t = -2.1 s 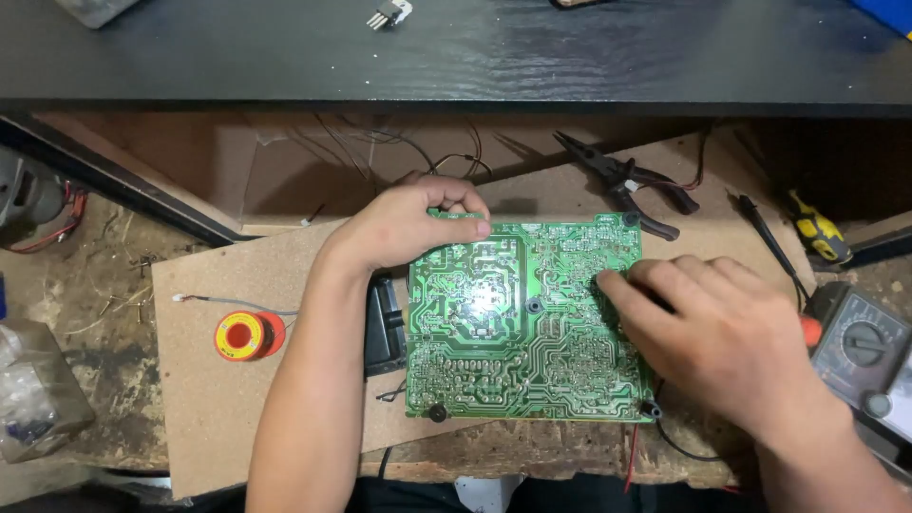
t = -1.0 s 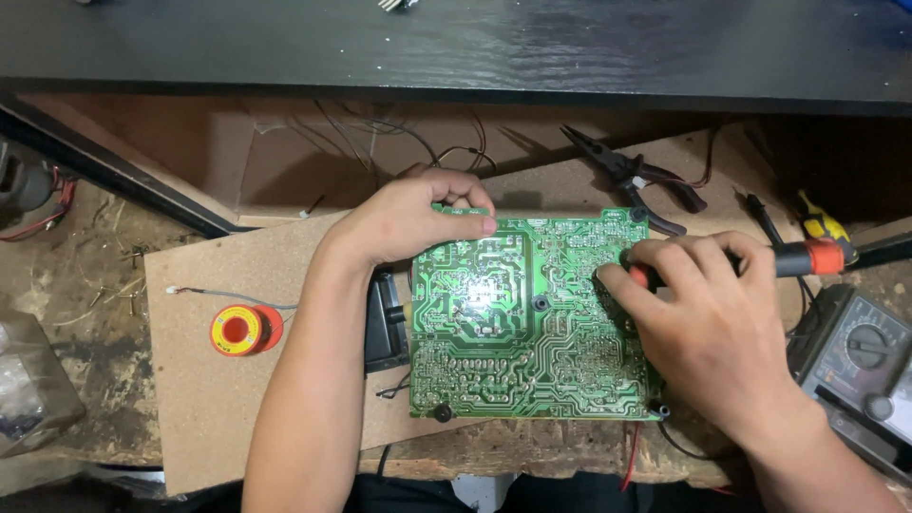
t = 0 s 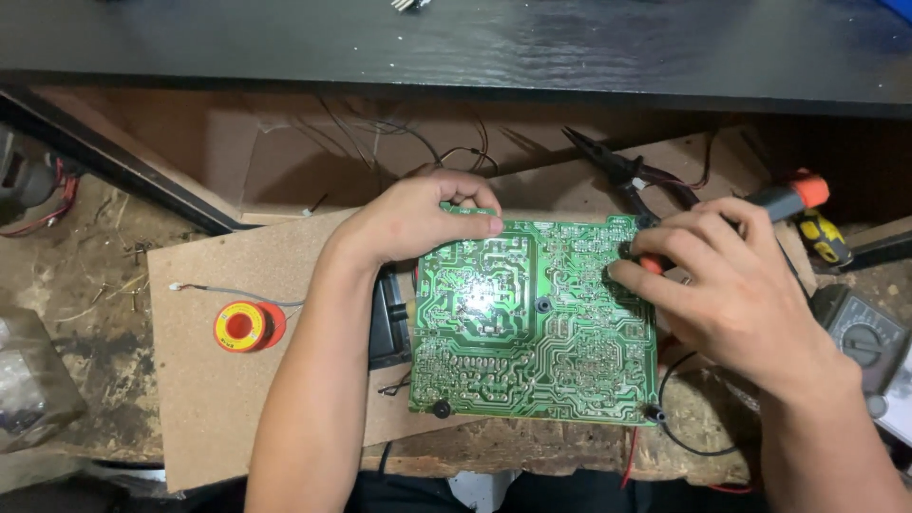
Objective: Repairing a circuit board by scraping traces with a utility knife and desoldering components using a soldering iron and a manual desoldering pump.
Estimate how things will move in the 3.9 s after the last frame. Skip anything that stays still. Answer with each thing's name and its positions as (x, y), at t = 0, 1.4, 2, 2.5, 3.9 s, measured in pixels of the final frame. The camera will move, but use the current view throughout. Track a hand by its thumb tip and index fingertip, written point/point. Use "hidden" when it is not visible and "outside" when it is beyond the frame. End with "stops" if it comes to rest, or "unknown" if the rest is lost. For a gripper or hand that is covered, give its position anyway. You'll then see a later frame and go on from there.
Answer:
orange and black utility knife: (741, 222) (759, 231) (740, 203) (808, 264) (824, 298)
right hand: (656, 269)/(619, 268) (644, 281)/(627, 276) (729, 232)/(748, 164) (790, 268)/(774, 215) (704, 293)/(702, 250)

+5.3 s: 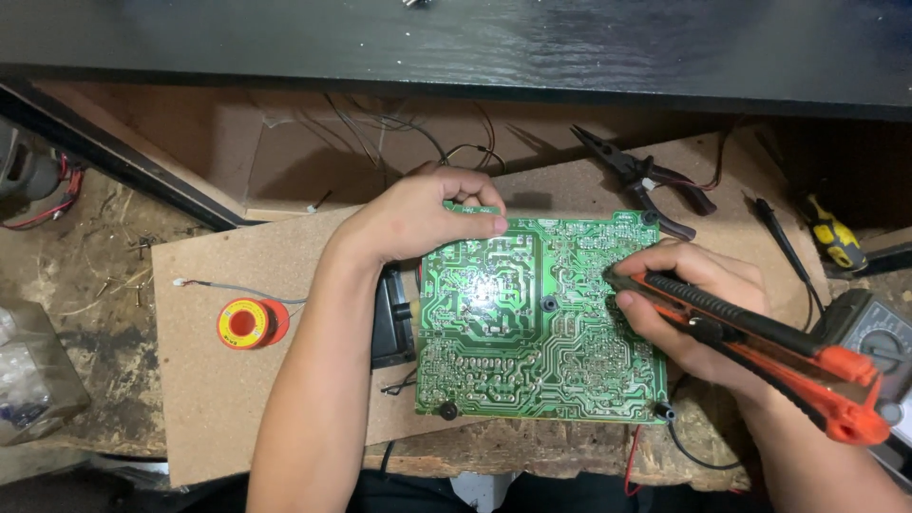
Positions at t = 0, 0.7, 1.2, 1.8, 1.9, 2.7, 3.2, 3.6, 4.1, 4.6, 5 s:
orange and black utility knife: (734, 338) (750, 338) (756, 328) (751, 327) (754, 327) (753, 322) (738, 330) (741, 331) (747, 327) (755, 325) (764, 317)

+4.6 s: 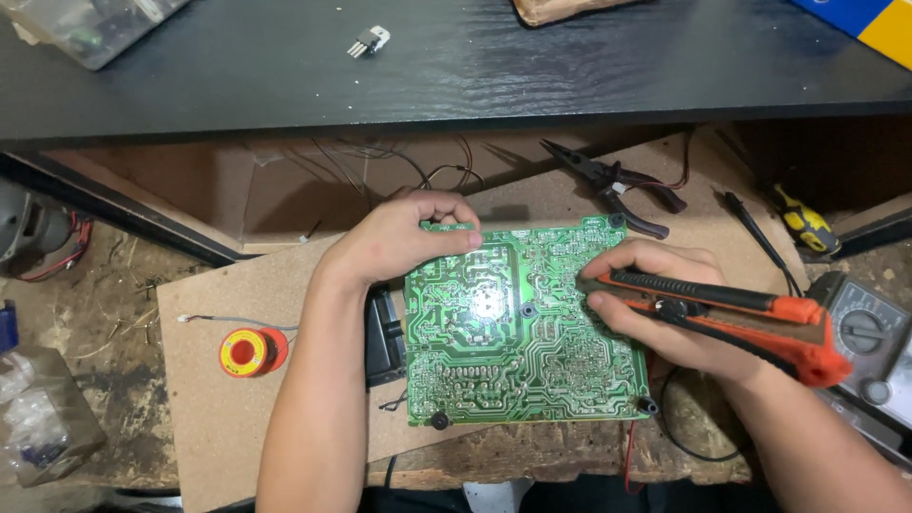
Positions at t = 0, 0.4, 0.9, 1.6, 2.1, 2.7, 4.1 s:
orange and black utility knife: (705, 313) (714, 305) (714, 303) (722, 303) (718, 309) stops
right hand: (589, 291)/(582, 275) (596, 299)/(587, 278) (599, 288)/(599, 265) (602, 291)/(594, 273) (604, 289)/(600, 266) (603, 291)/(597, 271) (597, 295)/(591, 277)

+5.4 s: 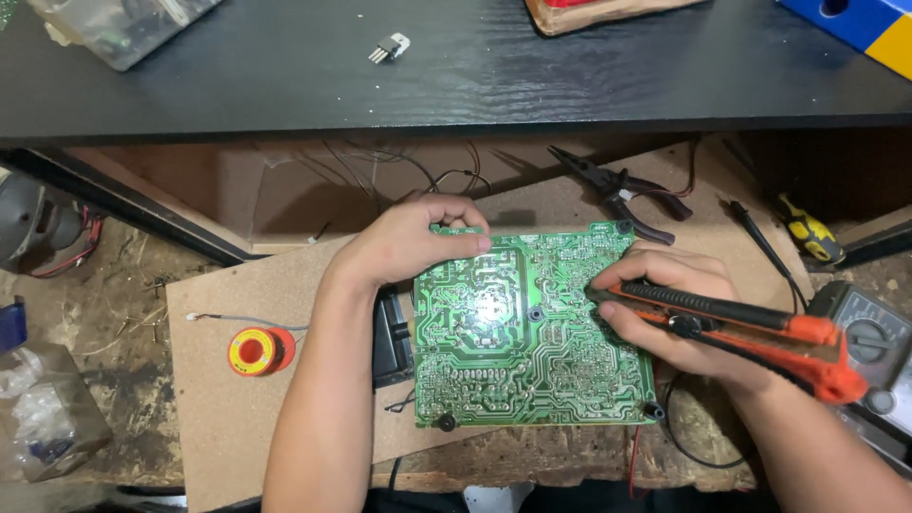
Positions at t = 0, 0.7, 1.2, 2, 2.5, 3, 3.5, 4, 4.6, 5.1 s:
orange and black utility knife: (720, 329) (705, 329) (697, 334) (696, 337) (674, 335) (667, 334) (683, 332) (720, 301) stops
right hand: (597, 307)/(595, 289) (594, 298)/(594, 278) (580, 304)/(582, 282) (579, 312)/(585, 284) (569, 306)/(573, 283) (561, 304)/(561, 291) (572, 299)/(572, 284) (602, 287)/(601, 273) stops

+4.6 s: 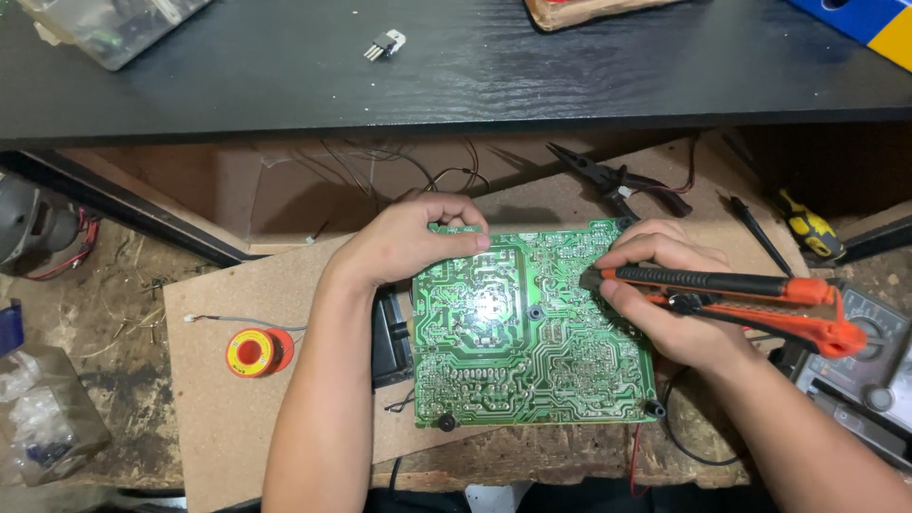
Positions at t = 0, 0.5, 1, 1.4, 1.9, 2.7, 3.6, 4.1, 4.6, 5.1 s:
orange and black utility knife: (715, 299) (719, 297) (713, 300) (713, 301) (718, 297) (722, 294) (729, 292) (737, 296) (730, 298) (725, 306)

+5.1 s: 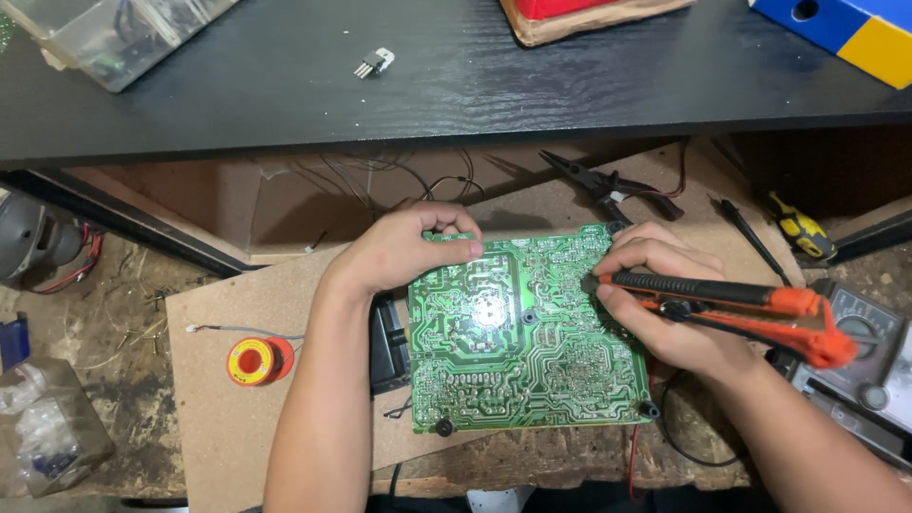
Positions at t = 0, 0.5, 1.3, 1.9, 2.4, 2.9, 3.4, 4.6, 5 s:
green circuit board: (524, 329) (523, 329) (524, 330) (524, 330) (523, 330) (526, 331) (529, 339) (529, 347) (519, 343)
orange and black utility knife: (710, 306) (709, 309) (713, 302) (712, 305) (719, 300) (728, 293) outside hidden hidden
right hand: (598, 282)/(598, 276) (593, 284)/(596, 278) (600, 283)/(601, 279) (598, 284)/(599, 280) (602, 282)/(604, 278) (611, 281)/(613, 276) (894, 283)/outside outside outside

